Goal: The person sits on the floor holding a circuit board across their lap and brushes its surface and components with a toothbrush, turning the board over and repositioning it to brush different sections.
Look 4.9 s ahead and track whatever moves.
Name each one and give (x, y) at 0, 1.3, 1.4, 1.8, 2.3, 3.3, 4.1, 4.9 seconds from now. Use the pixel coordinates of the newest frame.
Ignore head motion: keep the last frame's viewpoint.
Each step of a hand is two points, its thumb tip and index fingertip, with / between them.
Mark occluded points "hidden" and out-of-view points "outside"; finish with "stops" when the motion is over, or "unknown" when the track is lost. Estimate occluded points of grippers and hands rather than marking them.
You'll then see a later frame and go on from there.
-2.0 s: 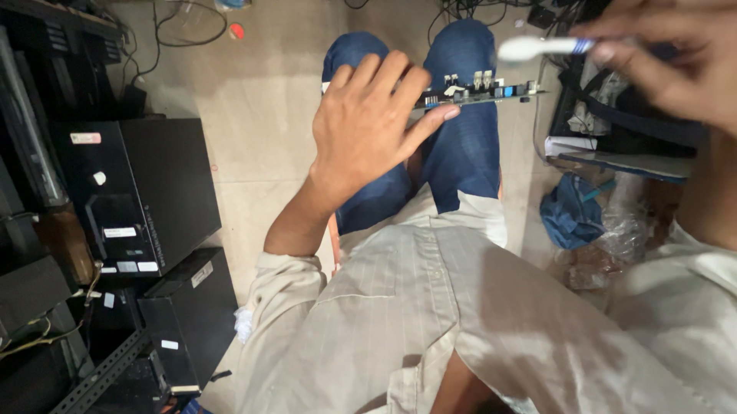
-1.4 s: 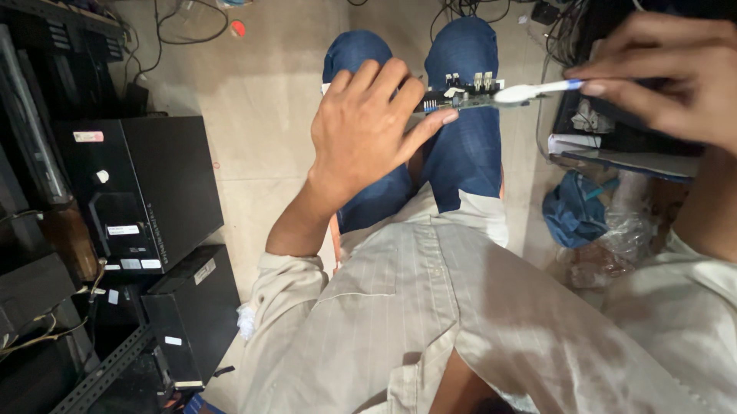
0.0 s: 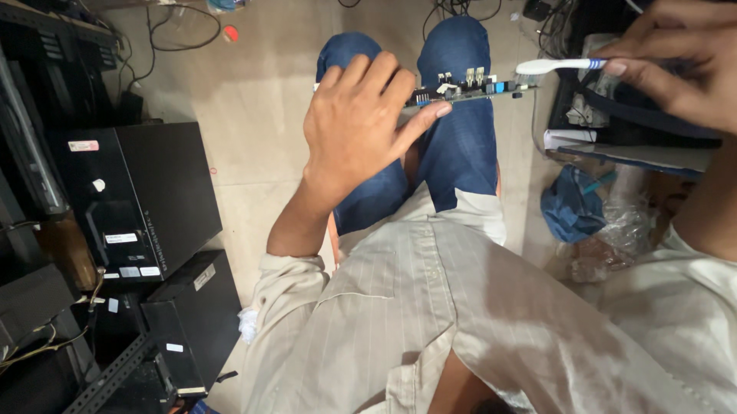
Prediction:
green circuit board: (428, 97) (428, 91) (426, 91) (423, 87) (419, 80) (427, 89) stops
white and blue toothbrush: (628, 63) (627, 74) (602, 74) (620, 69) (587, 43) (592, 46) (577, 51) (579, 58)
left hand: (446, 109)/(402, 93) (445, 100)/(401, 87) (444, 100)/(401, 87) (443, 98)/(404, 85) (437, 83)/(394, 73) (438, 104)/(390, 93) (442, 108)/(394, 95) (445, 109)/(401, 91)
right hand: (615, 68)/(605, 57) (611, 85)/(609, 66) (590, 88)/(584, 67) (609, 82)/(598, 57) (571, 66)/(558, 44) (576, 53)/(572, 45) (557, 59)/(553, 47) (563, 69)/(554, 54)

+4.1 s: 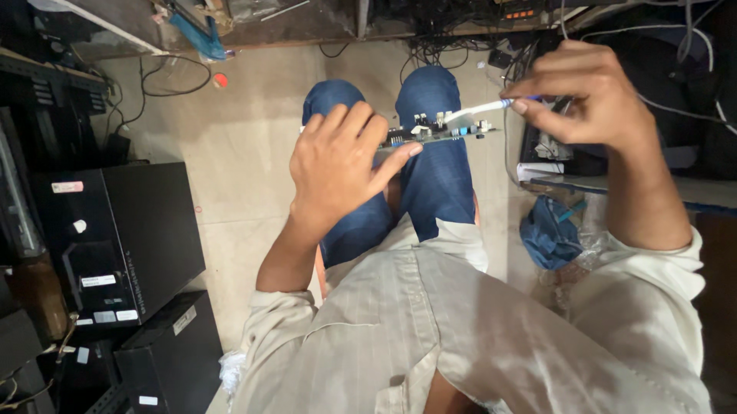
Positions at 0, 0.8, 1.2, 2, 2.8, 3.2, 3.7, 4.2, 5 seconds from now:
white and blue toothbrush: (532, 100) (534, 105) (554, 94) (548, 102) (549, 100) (569, 99) (555, 117) (508, 100) (507, 96)
left hand: (419, 149)/(375, 139) (421, 150)/(381, 135) (422, 145)/(382, 134) (419, 141)/(377, 130) (422, 143)/(379, 126) (421, 145)/(378, 126) (426, 145)/(382, 126) (428, 147)/(385, 128) (430, 152)/(394, 121)
right hand: (516, 107)/(511, 96) (522, 115)/(513, 102) (541, 103)/(540, 93) (545, 108)/(527, 91) (556, 110)/(540, 88) (562, 104)/(551, 90) (548, 115)/(536, 102) (502, 108)/(492, 97) (506, 108)/(496, 97)

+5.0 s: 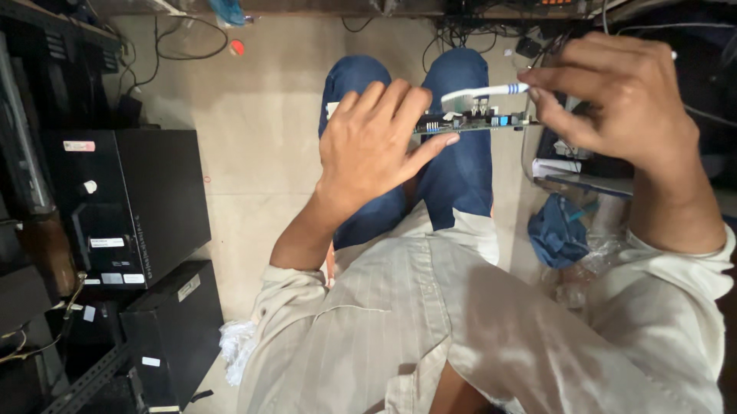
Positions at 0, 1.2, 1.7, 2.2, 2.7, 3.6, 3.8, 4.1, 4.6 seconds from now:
white and blue toothbrush: (542, 85) (523, 95) (532, 79) (521, 99) (520, 110) (515, 109) (516, 109) (521, 113) (517, 107)
left hand: (455, 138)/(420, 103) (429, 224)/(421, 60) (432, 221)/(421, 59) (437, 219)/(424, 61) (440, 215)/(422, 60) (447, 216)/(425, 60) stops
right hand: (540, 98)/(530, 85) (527, 94)/(516, 78) (535, 76)/(535, 72) (519, 106)/(509, 95) (523, 116)/(522, 104) (512, 114)/(509, 103) (511, 113)/(509, 102) (518, 113)/(518, 103) (511, 108)/(514, 99)

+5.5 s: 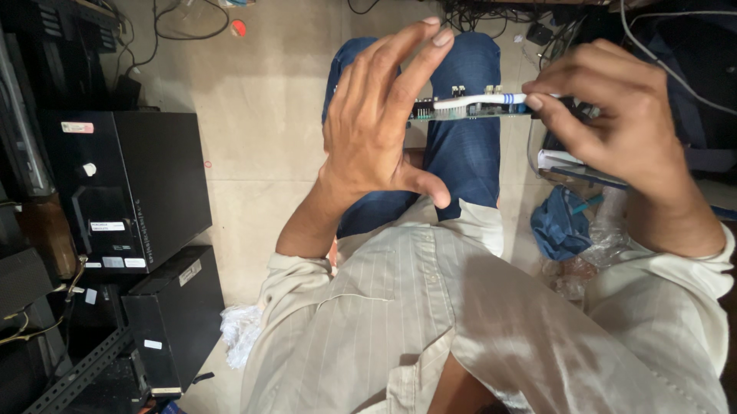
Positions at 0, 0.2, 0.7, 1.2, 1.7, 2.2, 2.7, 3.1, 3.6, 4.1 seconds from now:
white and blue toothbrush: (537, 98) (526, 95) (516, 96) (509, 107) (485, 90) (475, 84) (448, 98) (498, 97) (485, 99) (446, 94)
left hand: (452, 205)/(436, 40) (426, 218)/(419, 42) (435, 222)/(420, 47) (432, 225)/(422, 46) (432, 222)/(424, 43) (403, 216)/(406, 35) (373, 229)/(385, 63) (393, 217)/(394, 51) (400, 213)/(394, 48) (389, 194)/(376, 30)
right hand: (529, 98)/(534, 88) (526, 98)/(527, 86) (516, 99)/(514, 87) (506, 99)/(504, 91) (480, 95)/(478, 82) (472, 89)/(472, 81) (447, 108)/(443, 96) (489, 104)/(488, 94) (478, 107)/(480, 95) (446, 105)/(442, 94)

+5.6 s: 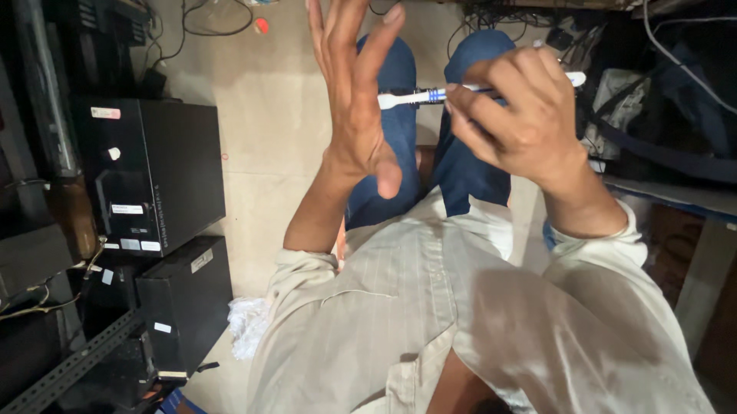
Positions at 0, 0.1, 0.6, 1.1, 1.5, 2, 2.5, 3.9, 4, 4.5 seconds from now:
white and blue toothbrush: (463, 92) (497, 96) (536, 92) (601, 104) (487, 84) (610, 85) (509, 73) (500, 63) (488, 65) (559, 88)
left hand: (388, 183)/(389, 14) (385, 188)/(392, 19) (398, 175)/(409, 3) (401, 172)/(413, 2) (417, 159)/outside (411, 157)/outside (380, 172)/(389, 1) (423, 164)/outside (422, 159)/outside (395, 158)/outside
right hand: (460, 107)/(466, 96) (477, 106)/(488, 100) (516, 101)/(527, 97) (580, 111)/(593, 105) (467, 94)/(475, 88) (587, 88)/(600, 86) (492, 75)/(497, 66) (487, 72)/(494, 64) (485, 76)/(487, 64) (547, 94)/(549, 88)

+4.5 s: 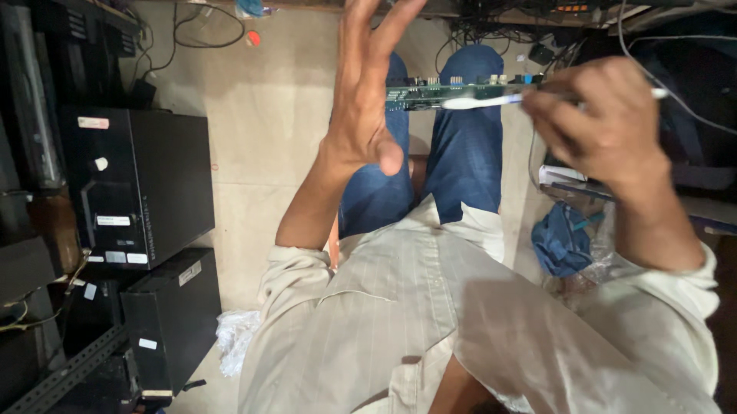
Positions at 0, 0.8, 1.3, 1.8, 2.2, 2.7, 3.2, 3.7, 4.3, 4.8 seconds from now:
white and blue toothbrush: (545, 98) (522, 107) (456, 94) (608, 95) (509, 93) (579, 97) (490, 99) (500, 92) (459, 90) (544, 72)
left hand: (389, 165)/(408, 5) (372, 167)/(394, 15) (385, 164)/(403, 4) (395, 133)/outside (403, 143)/(433, 11) (413, 150)/(439, 16) (402, 168)/(430, 23) (329, 170)/(344, 14) (361, 182)/(371, 14) (384, 176)/(397, 20)
right hand: (534, 104)/(535, 98) (510, 106)/(505, 104) (456, 104)/(436, 90) (598, 110)/(592, 98) (505, 101)/(498, 97) (572, 108)/(567, 99) (476, 107)/(461, 97) (481, 97)/(481, 84) (441, 99)/(445, 87) (528, 73)/(534, 71)

